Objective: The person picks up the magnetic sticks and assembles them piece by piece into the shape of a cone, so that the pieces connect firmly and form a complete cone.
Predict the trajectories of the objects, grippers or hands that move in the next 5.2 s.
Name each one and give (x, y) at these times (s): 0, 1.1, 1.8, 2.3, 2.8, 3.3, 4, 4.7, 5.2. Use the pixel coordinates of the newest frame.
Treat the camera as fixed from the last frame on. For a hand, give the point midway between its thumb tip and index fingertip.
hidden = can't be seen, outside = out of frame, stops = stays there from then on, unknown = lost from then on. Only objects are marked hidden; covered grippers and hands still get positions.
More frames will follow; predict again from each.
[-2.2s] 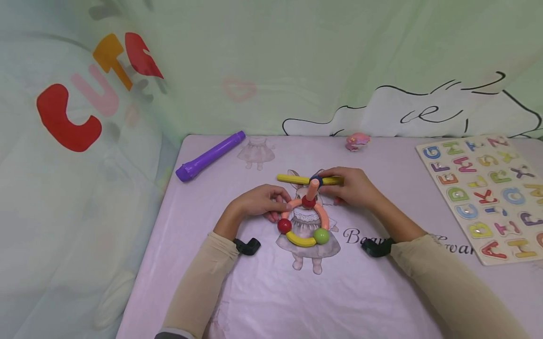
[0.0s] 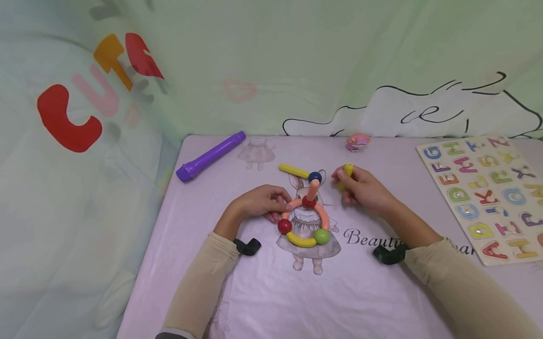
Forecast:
straight yellow magnetic stick: (345, 176) (331, 205) (321, 226) (322, 232) (323, 232) (325, 233) (318, 229) stops
straight peach magnetic stick: (313, 190) (312, 195) (312, 194) (312, 194) (315, 192) (340, 199) (342, 198) (337, 198) (335, 196)
left hand: (303, 207) (303, 209) (302, 209) (303, 209) (303, 218) (306, 209) (308, 204) stops
right hand: (347, 175) (334, 215) (329, 235) (330, 242) (330, 243) (332, 242) (351, 208) (340, 212) (340, 211)

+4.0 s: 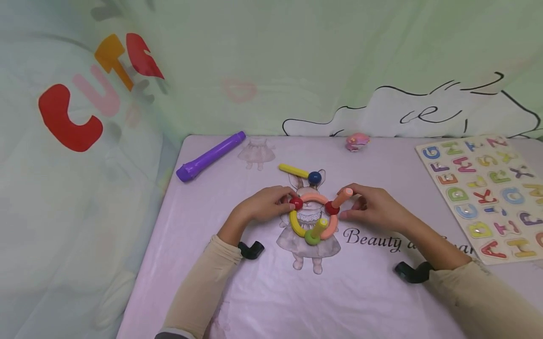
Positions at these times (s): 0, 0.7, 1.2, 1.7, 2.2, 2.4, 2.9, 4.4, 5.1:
left hand: (308, 204) (308, 202) (308, 203) (308, 204) (308, 183) (313, 169) (322, 172) (315, 177) (311, 167)
right hand: (350, 208) (340, 211) stops

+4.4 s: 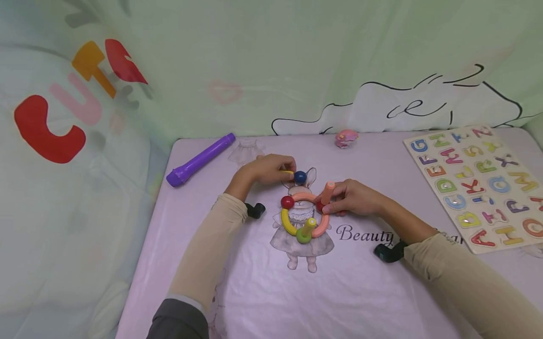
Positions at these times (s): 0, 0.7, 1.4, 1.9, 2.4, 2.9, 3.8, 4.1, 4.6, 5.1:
straight yellow magnetic stick: (286, 172) (284, 168) (284, 177) (290, 186) (290, 187) (290, 189) (291, 191) stops
left hand: (306, 176) (301, 166) (302, 172) (307, 181) (309, 184) (310, 189) (305, 203) stops

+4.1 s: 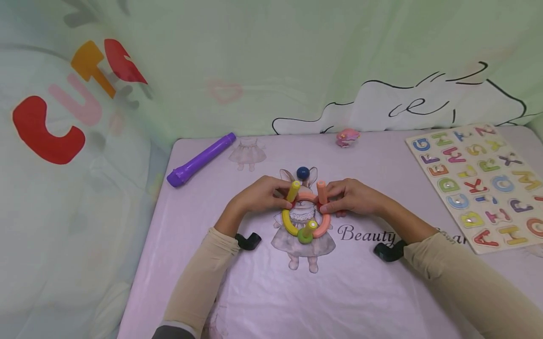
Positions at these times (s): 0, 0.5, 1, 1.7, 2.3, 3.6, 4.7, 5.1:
left hand: (306, 203) (306, 204) (306, 206) (306, 206) (306, 206) (303, 178) (316, 168) (317, 169)

